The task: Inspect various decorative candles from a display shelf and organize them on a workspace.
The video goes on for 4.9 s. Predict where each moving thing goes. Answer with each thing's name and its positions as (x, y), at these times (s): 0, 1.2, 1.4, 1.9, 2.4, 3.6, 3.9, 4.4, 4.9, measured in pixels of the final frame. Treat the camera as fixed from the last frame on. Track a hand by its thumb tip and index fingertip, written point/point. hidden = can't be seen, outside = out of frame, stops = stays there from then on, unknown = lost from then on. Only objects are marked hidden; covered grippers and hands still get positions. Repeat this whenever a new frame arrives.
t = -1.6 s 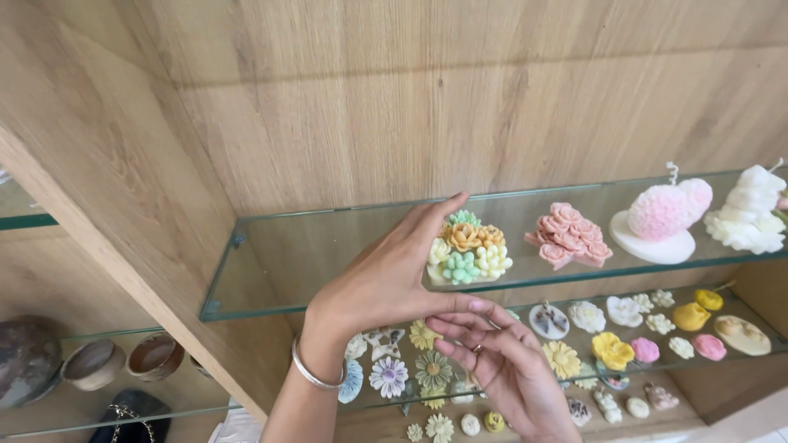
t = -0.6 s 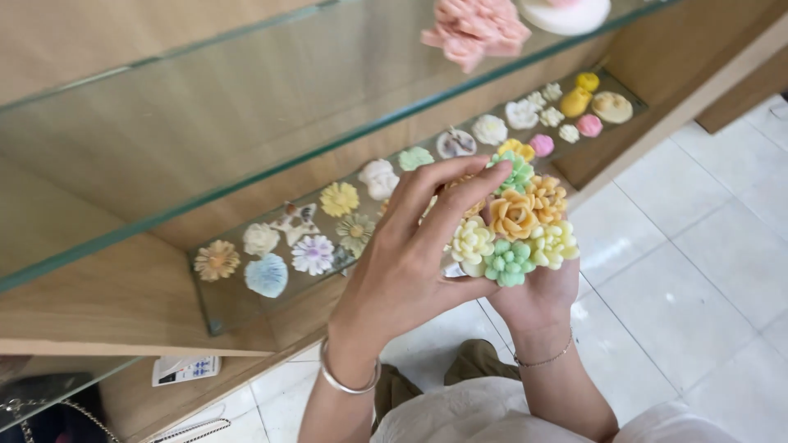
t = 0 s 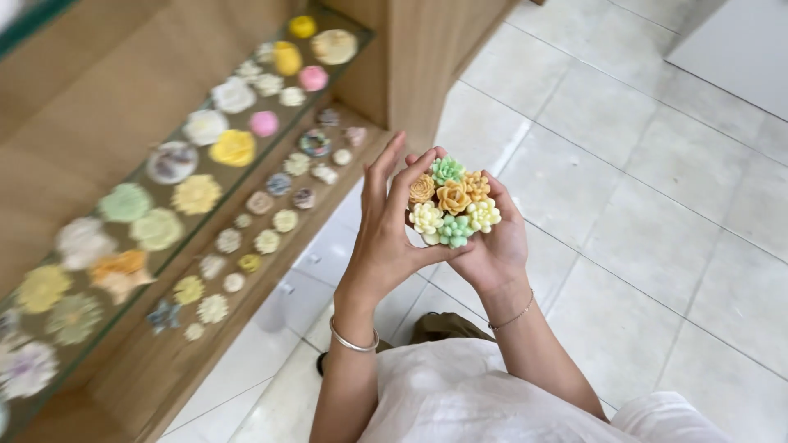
multicolored succulent cluster candle: (453, 203) outside outside outside outside outside outside outside outside
left hand: (468, 245)/(432, 152) outside outside outside outside outside outside outside outside
right hand: (486, 179)/(440, 159) outside outside outside outside outside outside outside outside

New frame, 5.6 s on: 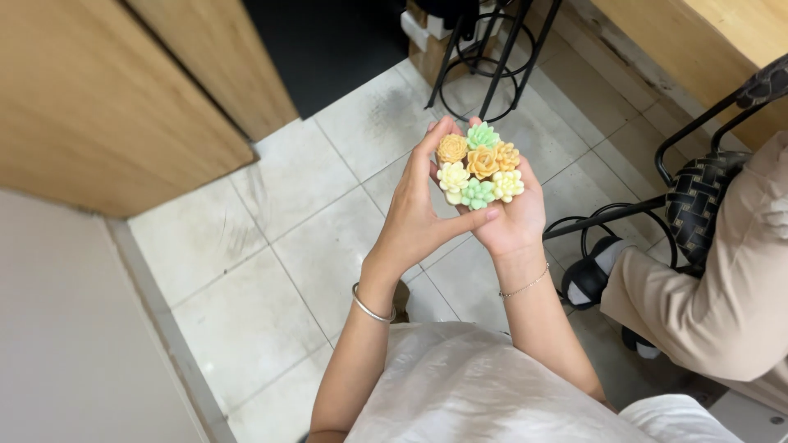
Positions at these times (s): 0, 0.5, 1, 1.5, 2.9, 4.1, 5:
multicolored succulent cluster candle: (480, 167) outside outside outside outside outside outside
left hand: (494, 217)/(440, 122) (501, 34)/outside outside outside outside outside outside
right hand: (510, 151)/(476, 119) (533, 18)/outside outside outside outside outside outside

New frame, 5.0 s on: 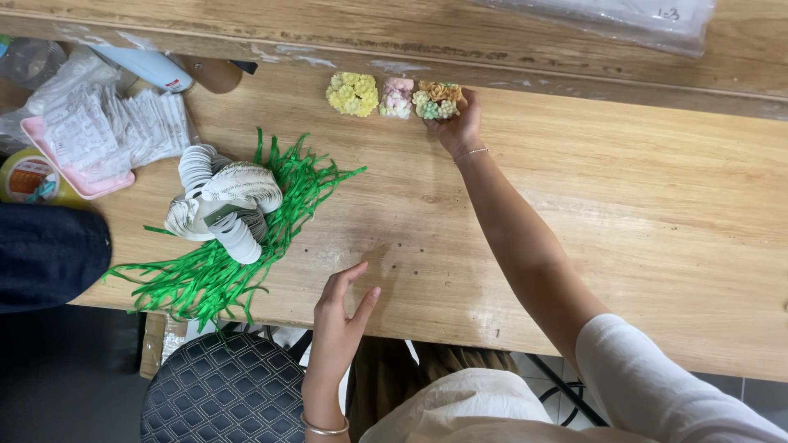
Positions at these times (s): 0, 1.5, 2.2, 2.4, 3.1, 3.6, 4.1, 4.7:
left hand: (376, 287)/(364, 263) (372, 295)/(358, 272) (375, 300)/(359, 275) (376, 306)/(357, 280) outside outside outside outside
right hand: (464, 89)/(441, 85) (468, 92)/(448, 86) (469, 99)/(465, 105) (438, 150)/(434, 146) outside outside outside outside

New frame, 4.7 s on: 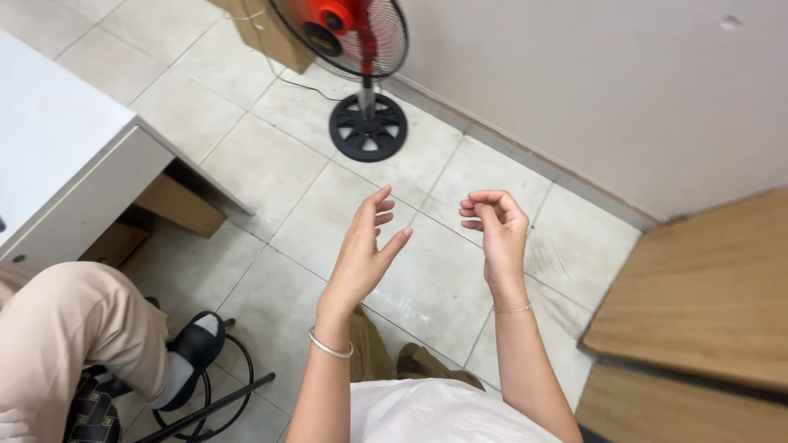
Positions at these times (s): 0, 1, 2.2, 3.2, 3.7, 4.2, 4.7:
left hand: (412, 232)/(389, 188) outside outside outside outside outside outside
right hand: (481, 202)/(473, 197) outside outside outside outside outside outside

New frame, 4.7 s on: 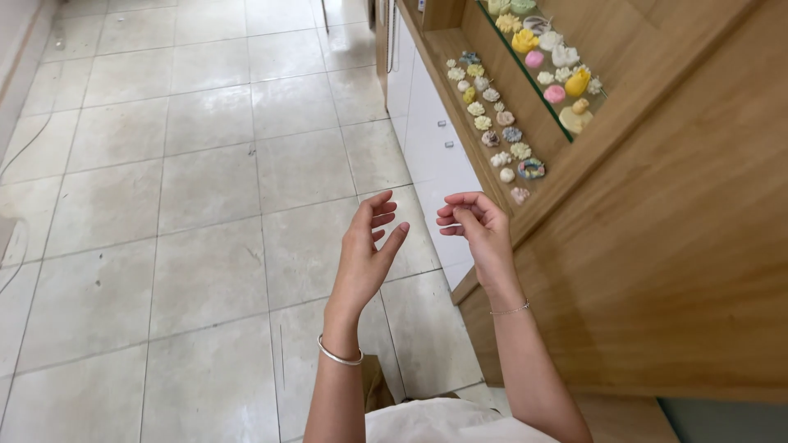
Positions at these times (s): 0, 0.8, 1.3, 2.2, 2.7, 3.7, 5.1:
pink rose cluster candle: hidden hidden outside outside outside (391, 98) outside
left hand: (406, 225)/(390, 194) outside outside outside outside (378, 91)/(432, 80) outside
right hand: (458, 204)/(448, 200) (452, 18)/(454, 5) outside outside outside (362, 113)/(409, 118) outside

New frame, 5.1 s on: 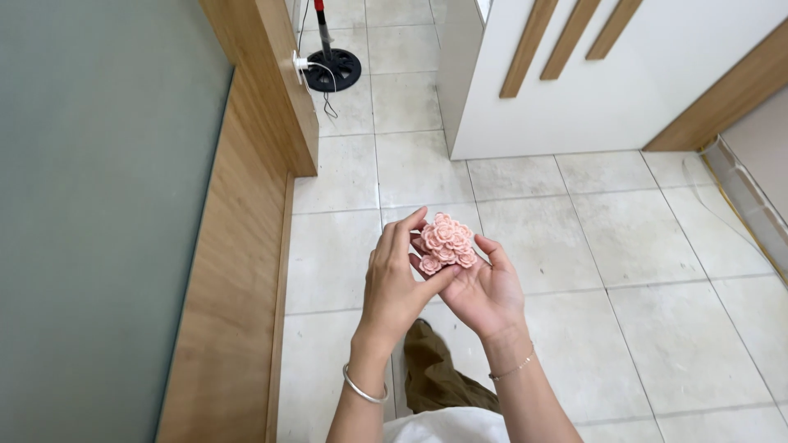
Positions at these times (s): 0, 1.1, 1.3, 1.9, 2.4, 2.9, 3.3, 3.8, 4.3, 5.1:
pink rose cluster candle: (447, 242) outside outside outside outside outside outside outside outside outside
left hand: (458, 272)/(423, 210) outside outside outside outside outside outside outside outside outside
right hand: (478, 239)/(437, 222) outside outside outside outside outside outside outside outside outside

